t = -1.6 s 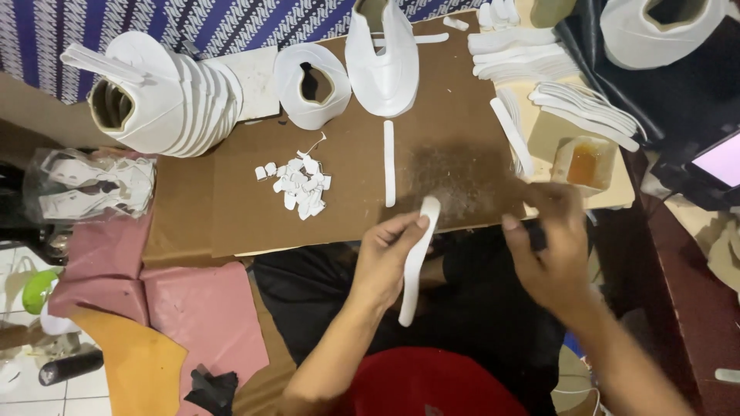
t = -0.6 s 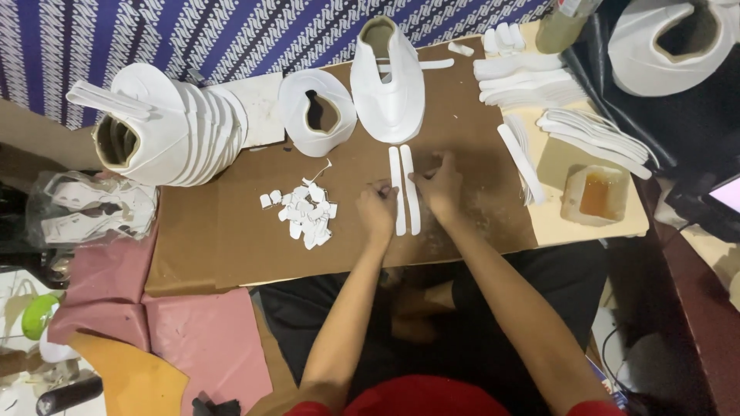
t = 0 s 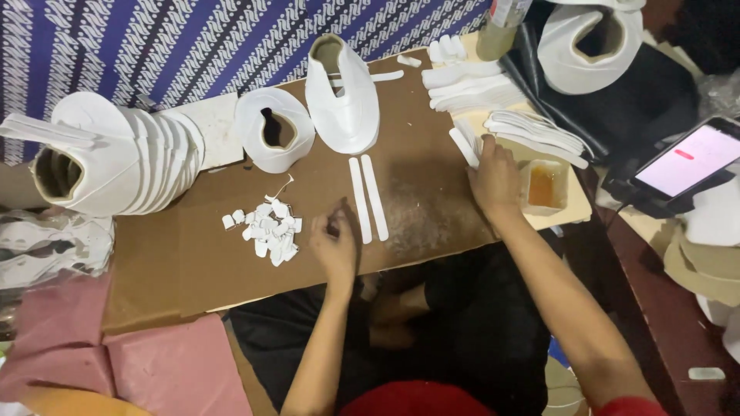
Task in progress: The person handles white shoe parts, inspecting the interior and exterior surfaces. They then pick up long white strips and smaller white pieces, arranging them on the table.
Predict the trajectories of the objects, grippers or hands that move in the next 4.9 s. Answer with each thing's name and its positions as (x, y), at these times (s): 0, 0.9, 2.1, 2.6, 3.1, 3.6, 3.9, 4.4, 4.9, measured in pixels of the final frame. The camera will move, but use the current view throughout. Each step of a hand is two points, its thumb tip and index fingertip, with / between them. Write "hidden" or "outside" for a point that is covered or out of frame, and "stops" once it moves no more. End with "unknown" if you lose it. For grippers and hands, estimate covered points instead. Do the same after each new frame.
long white strip: (464, 147) (401, 270) (416, 279) (425, 286) (422, 246) (397, 232) (402, 229) (410, 223) (420, 224)
left hand: (340, 214)/(340, 209) (405, 230)/(408, 226) (407, 238)/(414, 238) (414, 247)/(421, 246) (399, 218)/(395, 204) (389, 220)/(387, 205) (394, 221)/(392, 203) (406, 213)/(404, 195) (413, 211)/(413, 196)
right hand: (472, 168)/(487, 137) (513, 205)/(534, 189) (545, 211)/(546, 203) (553, 219)/(565, 209) (459, 264)/(497, 203) (442, 250)/(457, 204) (457, 236)/(466, 195) (457, 227)/(466, 186) (420, 222)/(445, 193)

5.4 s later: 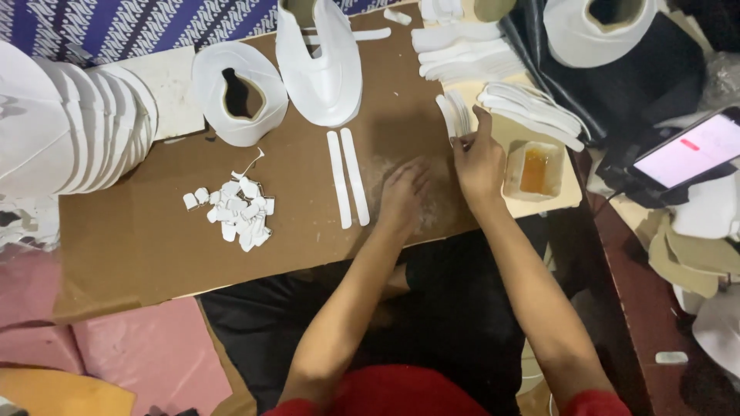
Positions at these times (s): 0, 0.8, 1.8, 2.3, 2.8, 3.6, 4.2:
long white strip: (449, 120) (462, 159) (473, 137) (444, 220) (383, 244) (406, 260) (367, 270)
long white strip: hidden hidden (476, 137) (448, 221) (387, 245) (413, 258) (427, 226)
left hand: (419, 164)/(423, 159) (462, 136)/(462, 131) (461, 154)/(464, 135) (418, 162)/(444, 150) (345, 204)/(357, 191) (427, 230)/(432, 227) (374, 232)/(382, 226)
right hand: (456, 143)/(474, 113) (469, 135)/(485, 115) (481, 136)/(501, 104) (455, 215)/(499, 166) (414, 280)/(459, 214) (425, 227)/(445, 177) (419, 181)/(437, 139)

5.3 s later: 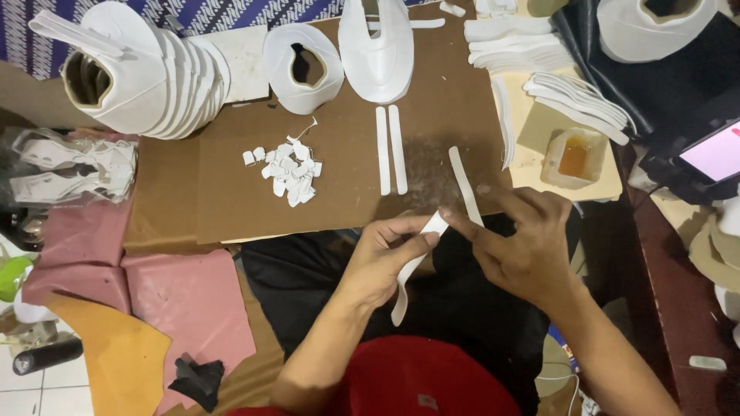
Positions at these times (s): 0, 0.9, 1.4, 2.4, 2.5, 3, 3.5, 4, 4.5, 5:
long white strip: (413, 261) (427, 154) (415, 144) stops
long white strip: (466, 188) (466, 188) (466, 188) (432, 274) (430, 280) (425, 305) (414, 304) (417, 305) (426, 269) (442, 147)
left hand: (446, 239)/(450, 221) (398, 205)/(394, 197) (386, 233)/(391, 222) (455, 244)/(455, 232) (452, 249)/(452, 235) (457, 259)/(459, 241) (448, 268)/(449, 250) (450, 272)/(452, 256) (434, 226)/(434, 219) (394, 189)/(393, 181)
right hand: (476, 223)/(449, 220) (423, 142)/(450, 126) (436, 135)/(464, 106) (454, 237)/(494, 192) (459, 238)/(490, 197) (475, 263)/(456, 236) (497, 257)/(457, 249) (501, 250)/(447, 245) (486, 238)/(512, 189) (442, 134)/(474, 122)

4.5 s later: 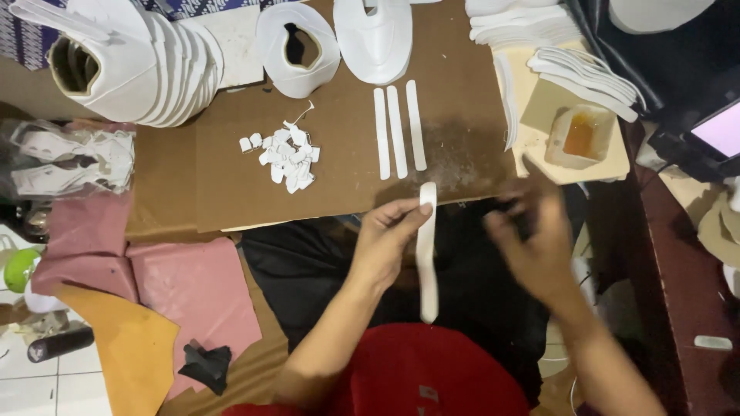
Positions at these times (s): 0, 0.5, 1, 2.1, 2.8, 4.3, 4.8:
long white strip: (425, 252) (442, 129) (428, 122) stops
left hand: (433, 209)/(433, 202) (392, 173)/(392, 164) (404, 237)/(412, 229) (577, 168)/(576, 92) (570, 172)/(576, 104) (408, 303)/(425, 307) (345, 155)/(346, 146)
right hand: (486, 219)/(514, 169) (442, 114)/(475, 101) (433, 108)/(456, 93) (604, 163)/(610, 128) (598, 195)/(591, 168) (445, 226)/(448, 216) (478, 217)/(492, 190)

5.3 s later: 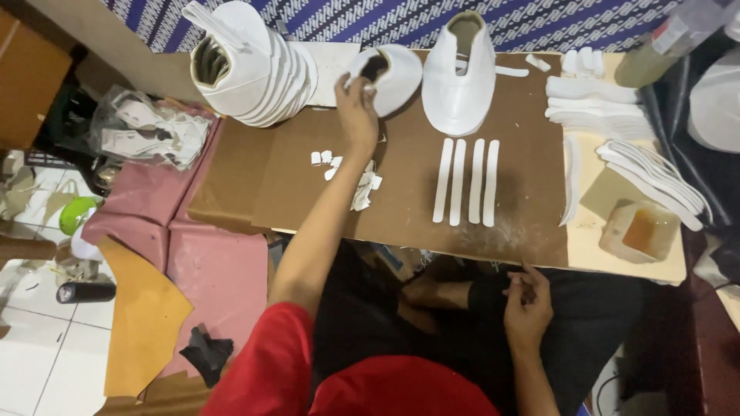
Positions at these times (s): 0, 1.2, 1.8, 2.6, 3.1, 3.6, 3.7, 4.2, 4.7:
white shoe upper: (383, 80) (354, 297) (345, 292) (400, 100) stops
small white tab: (326, 156) (326, 156) (326, 156) (326, 156) (326, 156) (335, 178) (384, 211) (438, 242) (482, 249)
left hand: (362, 93)/(372, 84) (315, 279)/(343, 273) (312, 278)/(337, 268) (346, 81)/(357, 92) (325, 160)/(322, 144) (342, 181)/(343, 181) (385, 213)/(390, 208) (446, 250)/(437, 252) (485, 248)/(493, 245)
right hand: (518, 278)/(525, 262) (436, 255)/(438, 253) (429, 183)/(436, 175) (501, 261)/(497, 246) (619, 276)/(621, 270) (634, 290)/(639, 283) (631, 275)/(645, 268) (632, 229)/(638, 243) (656, 257)/(657, 259)

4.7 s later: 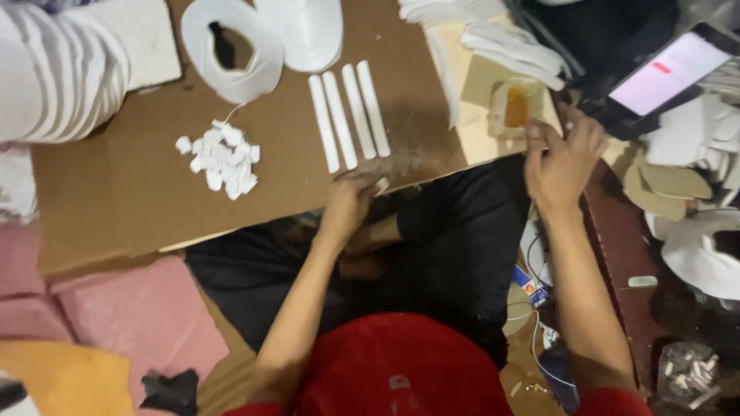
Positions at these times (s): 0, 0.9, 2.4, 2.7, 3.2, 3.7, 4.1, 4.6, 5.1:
small white tab: (382, 185) (381, 175) (322, 162) (295, 137) stops
small white tab: hidden hidden hidden hidden hidden hidden (227, 181) (337, 186) (348, 185)
left hand: (383, 182)/(389, 177) (381, 182)/(375, 174) (326, 167)/(324, 164) (285, 138)/(284, 137) (207, 159)/(209, 144) (215, 159)/(214, 144) (229, 164)/(237, 157) (333, 196)/(336, 192) (344, 193)/(340, 186)
right hand: (529, 131)/(532, 131) (401, 197)/(390, 180) (438, 176)/(431, 163) (428, 183)/(426, 166) (460, 178)/(456, 156) (478, 171)/(478, 150) (495, 139)/(508, 124) (512, 106)/(521, 113) (512, 135)/(519, 129)

